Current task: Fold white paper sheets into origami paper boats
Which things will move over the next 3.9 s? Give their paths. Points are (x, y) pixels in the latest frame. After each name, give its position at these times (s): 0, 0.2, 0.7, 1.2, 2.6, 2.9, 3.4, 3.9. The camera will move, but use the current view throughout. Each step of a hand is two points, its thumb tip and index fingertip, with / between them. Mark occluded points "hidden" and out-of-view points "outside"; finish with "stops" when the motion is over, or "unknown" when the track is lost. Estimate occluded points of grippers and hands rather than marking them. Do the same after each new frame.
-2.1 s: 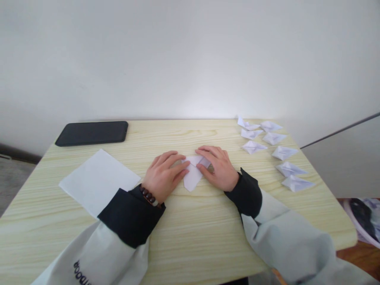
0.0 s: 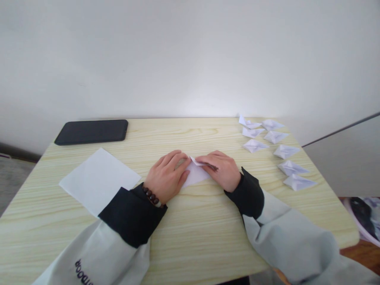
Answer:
right hand: (201, 163)/(195, 162) (203, 167)/(194, 165) (203, 164)/(200, 162) (203, 163)/(195, 162) (203, 174)/(193, 167) (203, 176)/(193, 168) (210, 177)/(198, 168) (206, 173)/(201, 166)

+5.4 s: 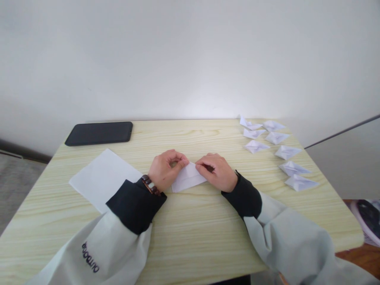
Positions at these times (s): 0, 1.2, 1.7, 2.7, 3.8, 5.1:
folded white paper: (189, 177) (187, 176) (187, 174) (189, 182) (191, 173) (195, 163)
left hand: (188, 160)/(186, 163) (186, 160)/(183, 164) (184, 159)/(182, 161) (192, 170)/(189, 175) (192, 166)/(188, 171) (186, 160)/(185, 152)
right hand: (197, 166)/(196, 171) (204, 168)/(200, 172) (206, 169)/(199, 174) (196, 172)/(199, 177) (198, 164)/(199, 166) (204, 158)/(197, 152)

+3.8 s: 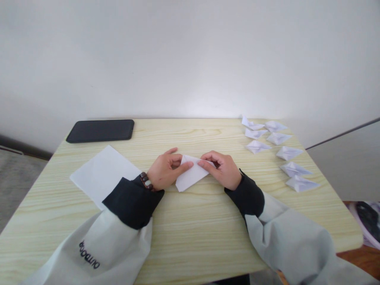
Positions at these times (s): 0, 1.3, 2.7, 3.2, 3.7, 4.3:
folded white paper: (192, 172) (196, 162) (197, 164) stops
left hand: (194, 165)/(189, 170) (188, 159)/(186, 151) (189, 163)/(190, 157) (190, 164)/(190, 159) (190, 164)/(193, 161) (188, 169)/(195, 166)
right hand: (199, 163)/(200, 165) (206, 157)/(198, 151) (201, 162)/(198, 156) (199, 168)/(199, 159) (202, 166)/(197, 163) (204, 175)/(199, 165)

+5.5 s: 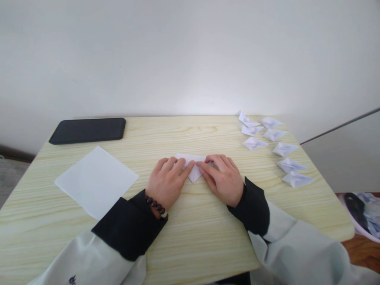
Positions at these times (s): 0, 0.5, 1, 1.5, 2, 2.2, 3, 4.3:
left hand: (185, 171)/(195, 163) (182, 170)/(194, 164) (179, 171)/(194, 163) (183, 170)/(195, 163) (172, 171)/(184, 165) (171, 170)/(182, 165) (183, 161)/(182, 152) (187, 165)/(183, 166)
right hand: (202, 171)/(196, 164) (207, 171)/(201, 165) (220, 173)/(212, 167) (205, 173)/(197, 164) (206, 173)/(198, 165) (206, 173)/(199, 166) (197, 159)/(196, 147) (199, 163)/(207, 169)

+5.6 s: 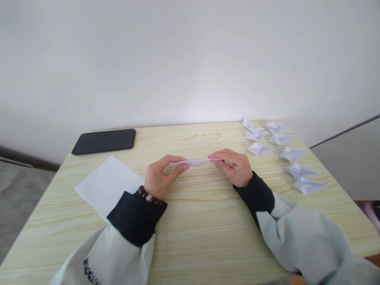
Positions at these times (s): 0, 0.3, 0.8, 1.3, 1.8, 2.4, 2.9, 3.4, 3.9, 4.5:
left hand: (187, 165)/(185, 161) (187, 165)/(185, 161) (186, 164)/(184, 162) (185, 168)/(191, 168) (186, 168)/(189, 165) (185, 165)/(187, 160) (185, 163)/(187, 160) (185, 163)/(187, 161) (185, 163)/(186, 162) (194, 167)/(196, 163)
right hand: (213, 162)/(208, 159) (211, 162)/(208, 160) (210, 163)/(208, 162) (208, 167)/(206, 164) (206, 167)/(203, 166) (210, 160)/(202, 156) (211, 159)/(202, 156) (206, 164)/(192, 164) (215, 165)/(203, 168) (212, 167)/(208, 166)

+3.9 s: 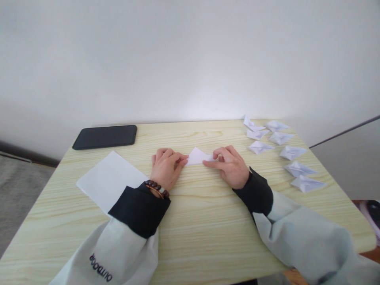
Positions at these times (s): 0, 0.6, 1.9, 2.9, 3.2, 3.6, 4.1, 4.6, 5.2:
left hand: (186, 160)/(187, 158) (195, 164)/(197, 160) (193, 166)/(197, 167) (190, 165)/(194, 166) (181, 160)/(186, 160) (185, 165)/(191, 160) (185, 163)/(188, 156) (176, 157)/(184, 153) (187, 164)/(196, 159)
right hand: (216, 162)/(203, 165) (213, 164)/(209, 163) (205, 168)/(201, 167) (207, 166)/(204, 165) (216, 160)/(212, 161) (213, 161)/(211, 161) (214, 160)/(211, 160) (218, 157)/(215, 156) (210, 161)/(209, 155)

